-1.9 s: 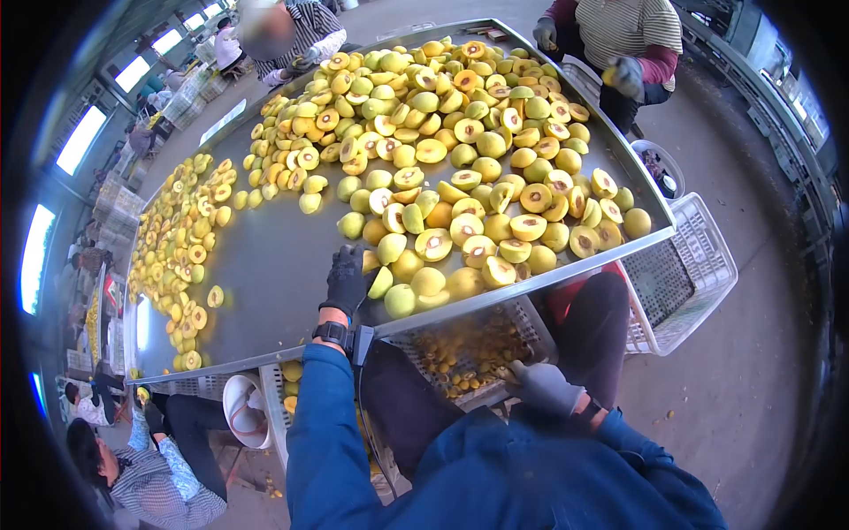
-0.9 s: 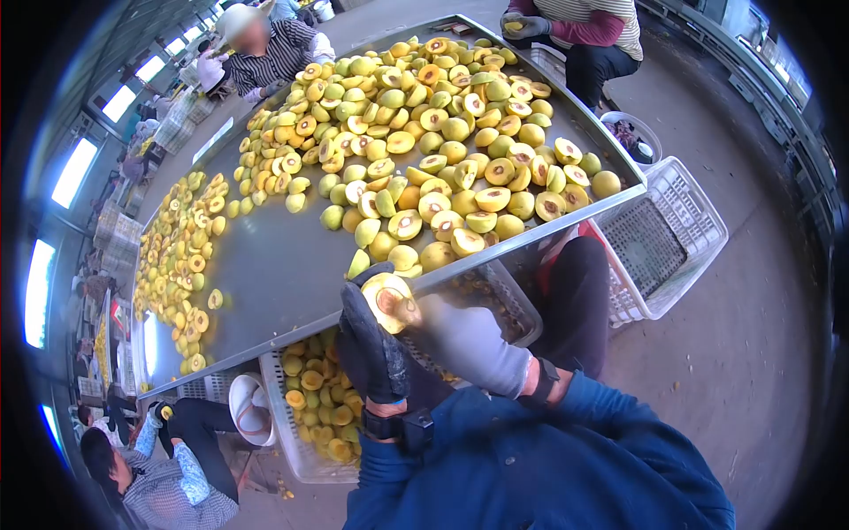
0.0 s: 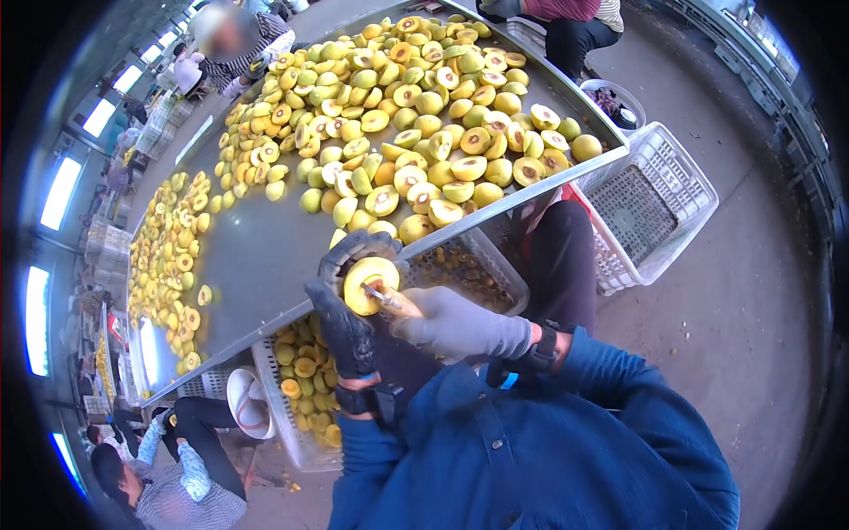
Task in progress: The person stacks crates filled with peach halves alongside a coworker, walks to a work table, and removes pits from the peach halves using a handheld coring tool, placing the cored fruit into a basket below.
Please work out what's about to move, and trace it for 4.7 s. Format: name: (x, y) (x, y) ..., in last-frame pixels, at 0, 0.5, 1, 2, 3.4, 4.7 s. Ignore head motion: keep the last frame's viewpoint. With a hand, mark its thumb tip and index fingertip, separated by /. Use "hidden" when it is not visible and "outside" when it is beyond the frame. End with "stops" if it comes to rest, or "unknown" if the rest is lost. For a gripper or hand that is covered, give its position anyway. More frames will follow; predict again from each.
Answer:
wooden-handled coring tool: (394, 302) (393, 309) (417, 307) (456, 304) (393, 278) (410, 234)
yellow peach half: (370, 285) (373, 286) (334, 281) hidden hidden hidden
yellow peach half: (337, 238) (337, 238) (337, 238) (330, 235) (364, 254) (395, 201)
left hand: (312, 279)/(368, 255) (326, 268)/(374, 263) (288, 280)/(320, 247) (340, 240)/(329, 230) (337, 247)/(337, 220) (338, 178)/(370, 163)
right hand: (393, 334)/(392, 330) (401, 334)/(401, 324) (456, 303)/(462, 294) (452, 319)/(461, 306) (395, 307)/(397, 286) (421, 255)/(427, 237)

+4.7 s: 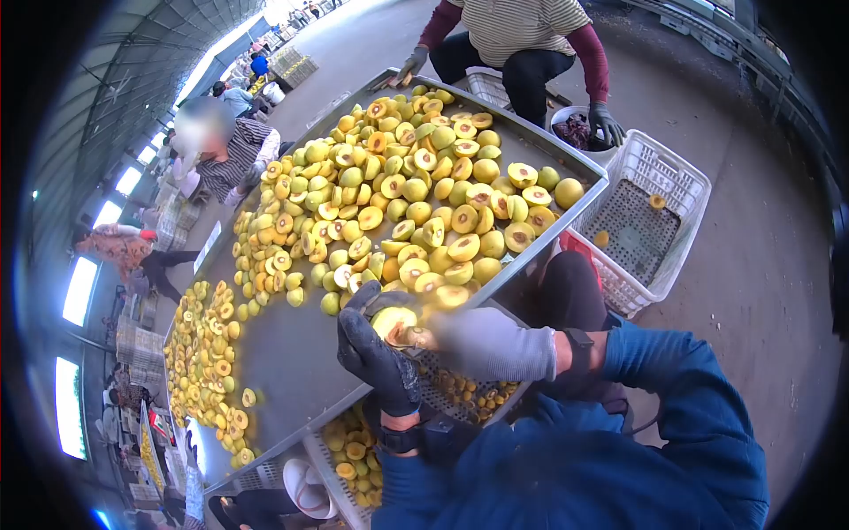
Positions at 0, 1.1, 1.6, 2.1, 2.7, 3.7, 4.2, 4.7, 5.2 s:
wooden-handled coring tool: (418, 337) (416, 367) (420, 372) (461, 372) (494, 371) (470, 359) (406, 381) (411, 387) (423, 399)
yellow peach half: (393, 326) (388, 356) (395, 361) (356, 391) hidden hidden hidden hidden hidden
yellow peach half: (378, 350) (378, 350) (378, 350) (378, 350) (381, 347) (350, 348) (390, 375) (386, 383) (401, 384)
left hand: (342, 317)/(367, 290) (337, 342)/(374, 321) (363, 344)/(390, 327) (319, 397)/(332, 373) (389, 346)/(370, 332) (354, 352)/(343, 336) (384, 382)/(358, 369) (369, 381)/(371, 364) (377, 384)/(389, 367)
right hand: (431, 353)/(433, 336) (433, 385)/(436, 366) (439, 388)/(440, 375) (483, 367)/(481, 357) (498, 381)/(502, 370) (471, 379)/(473, 364) (417, 390)/(425, 379) (424, 401)/(429, 389) (434, 419)/(438, 406)

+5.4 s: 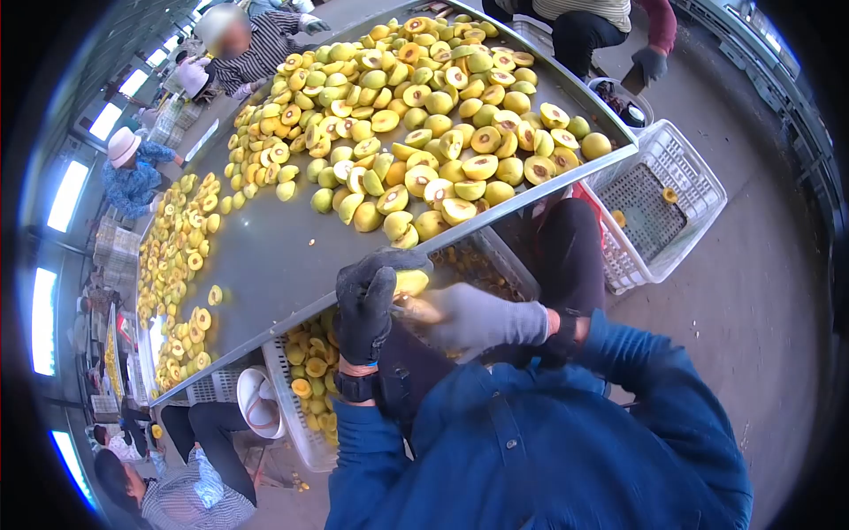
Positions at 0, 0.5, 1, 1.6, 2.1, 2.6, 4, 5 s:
wooden-handled coring tool: (417, 309) (424, 300) (452, 288) (479, 296) (396, 285) (391, 288) (543, 144) (401, 268)
yellow peach half: (409, 282) (370, 263) (318, 312) hidden hidden hidden hidden hidden
yellow peach half: (367, 216) (367, 216) (367, 216) (369, 206) (359, 275) (362, 286) hidden hidden
yellow peach half: hidden hidden hidden (313, 199) (313, 199) (313, 199) (315, 192) (378, 250)
left hand: (382, 264)/(409, 263) (330, 259)/(358, 228) (298, 313)/(294, 300) (379, 220)/(364, 192) (325, 269)/(348, 252) (322, 285)/(354, 264) (327, 200)/(310, 185) (351, 247)/(370, 236)
right hand: (426, 330)/(425, 320) (441, 305)/(439, 294) (463, 302)/(474, 292) (483, 309)/(494, 300) (401, 296)/(416, 288) (402, 307)/(412, 295) (536, 158)/(528, 163) (417, 280)/(404, 269)

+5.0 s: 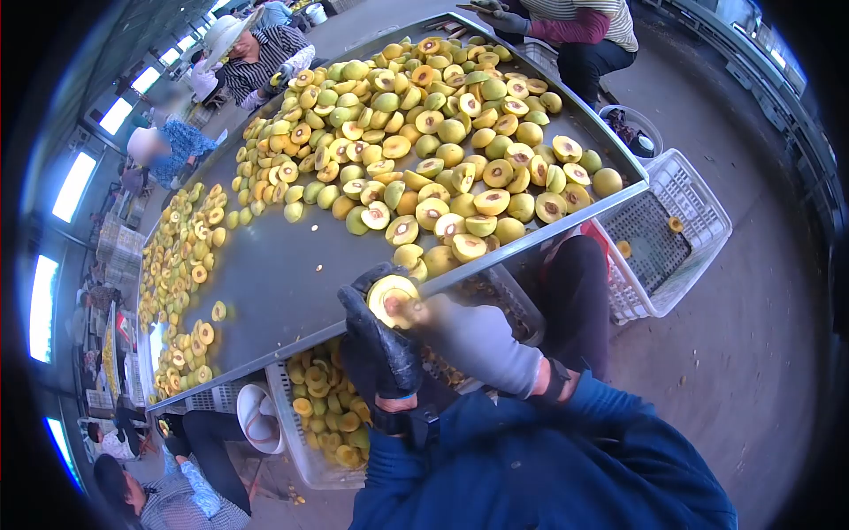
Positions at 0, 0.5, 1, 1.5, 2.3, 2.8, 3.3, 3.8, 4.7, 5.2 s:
wooden-handled coring tool: (413, 311) (449, 308) (477, 280) (478, 289) (475, 315) (448, 327) (469, 327) (441, 331) (422, 328) (431, 334)
yellow peach half: (393, 301) (413, 320) (452, 305) (454, 312) (442, 305) (430, 316) (444, 308) (421, 318) (412, 308) (427, 311)
left hand: (365, 294)/(383, 280) (359, 306)/(412, 291) (449, 312)/(444, 275) (454, 313)/(448, 290) (448, 300)/(407, 270) (390, 305)/(408, 283) (434, 301)/(416, 282) (380, 310)/(404, 293) (370, 296)/(390, 285) (407, 289)/(406, 285)
right hand: (428, 323)/(416, 312) (437, 330)/(448, 303) (459, 296)/(454, 312) (461, 301)/(448, 301) (472, 335)/(483, 317) (453, 349)/(469, 331) (468, 345)/(482, 331) (443, 350)/(459, 338) (429, 355)/(431, 340) (439, 358)/(440, 345)

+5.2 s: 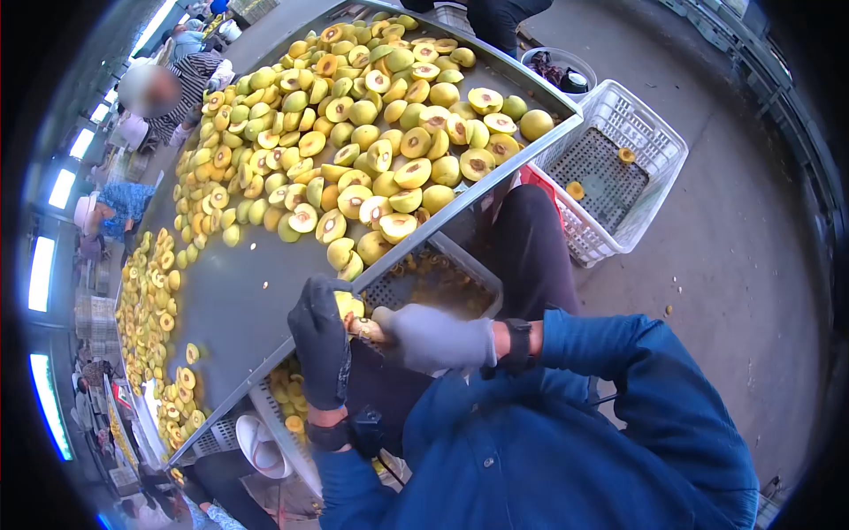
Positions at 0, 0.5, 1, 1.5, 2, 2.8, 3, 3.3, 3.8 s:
wooden-handled coring tool: (367, 330) (367, 354) (382, 322) hidden hidden hidden hidden hidden hidden
yellow peach half: (348, 309) (342, 334) (313, 331) (339, 344) (341, 388) (341, 379) (350, 380) (326, 383) (312, 393)
peach pit with yellow flesh: hidden hidden (380, 317) (303, 308) stops
left hand: (325, 291)/(328, 286) (296, 322)/(332, 312) (278, 341)/(299, 312) (304, 359)/(330, 336) (321, 412)/(327, 381) (302, 399)/(330, 374) (317, 397)/(331, 380) (295, 407)/(311, 379) (279, 418)/(292, 396)
right hand: (380, 353)/(380, 339) (381, 382)/(372, 367) (394, 328)/(393, 320) (361, 327)/(366, 351) (358, 354)/(368, 384) (365, 353)/(378, 368) (368, 350)/(369, 364) (346, 366)/(346, 381) (329, 366)/(332, 386)

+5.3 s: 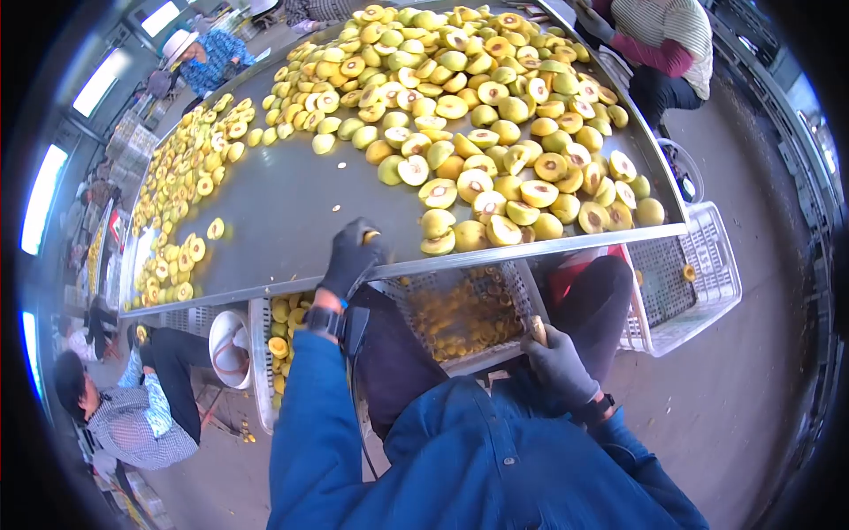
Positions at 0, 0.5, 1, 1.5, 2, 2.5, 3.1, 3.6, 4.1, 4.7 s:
wooden-handled coring tool: (536, 329) (548, 332) (515, 266) (495, 262) (451, 324) (447, 327) (452, 336) (449, 342) (453, 323) (445, 320)
yellow peach half: (438, 221) (444, 223) (426, 260) (459, 281) (422, 314) (424, 316) (436, 309) (447, 317) (405, 273) (412, 310)
left hand: (380, 240)/(375, 235) (462, 226)/(434, 200) (402, 226)/(430, 227) (452, 294)/(442, 255) (374, 301)/(420, 271) (388, 303)/(418, 291) (417, 299)/(434, 277) (417, 296)/(463, 294) (355, 266)/(401, 241) (375, 317)/(374, 291)
right hand: (526, 344)/(528, 345) (534, 345)/(535, 345) (499, 289)/(503, 272) (477, 279)/(466, 287) (450, 347)/(472, 334) (449, 352)/(469, 341) (449, 362)/(449, 354) (446, 365)/(452, 355) (473, 339)/(473, 329) (440, 335)/(434, 311)

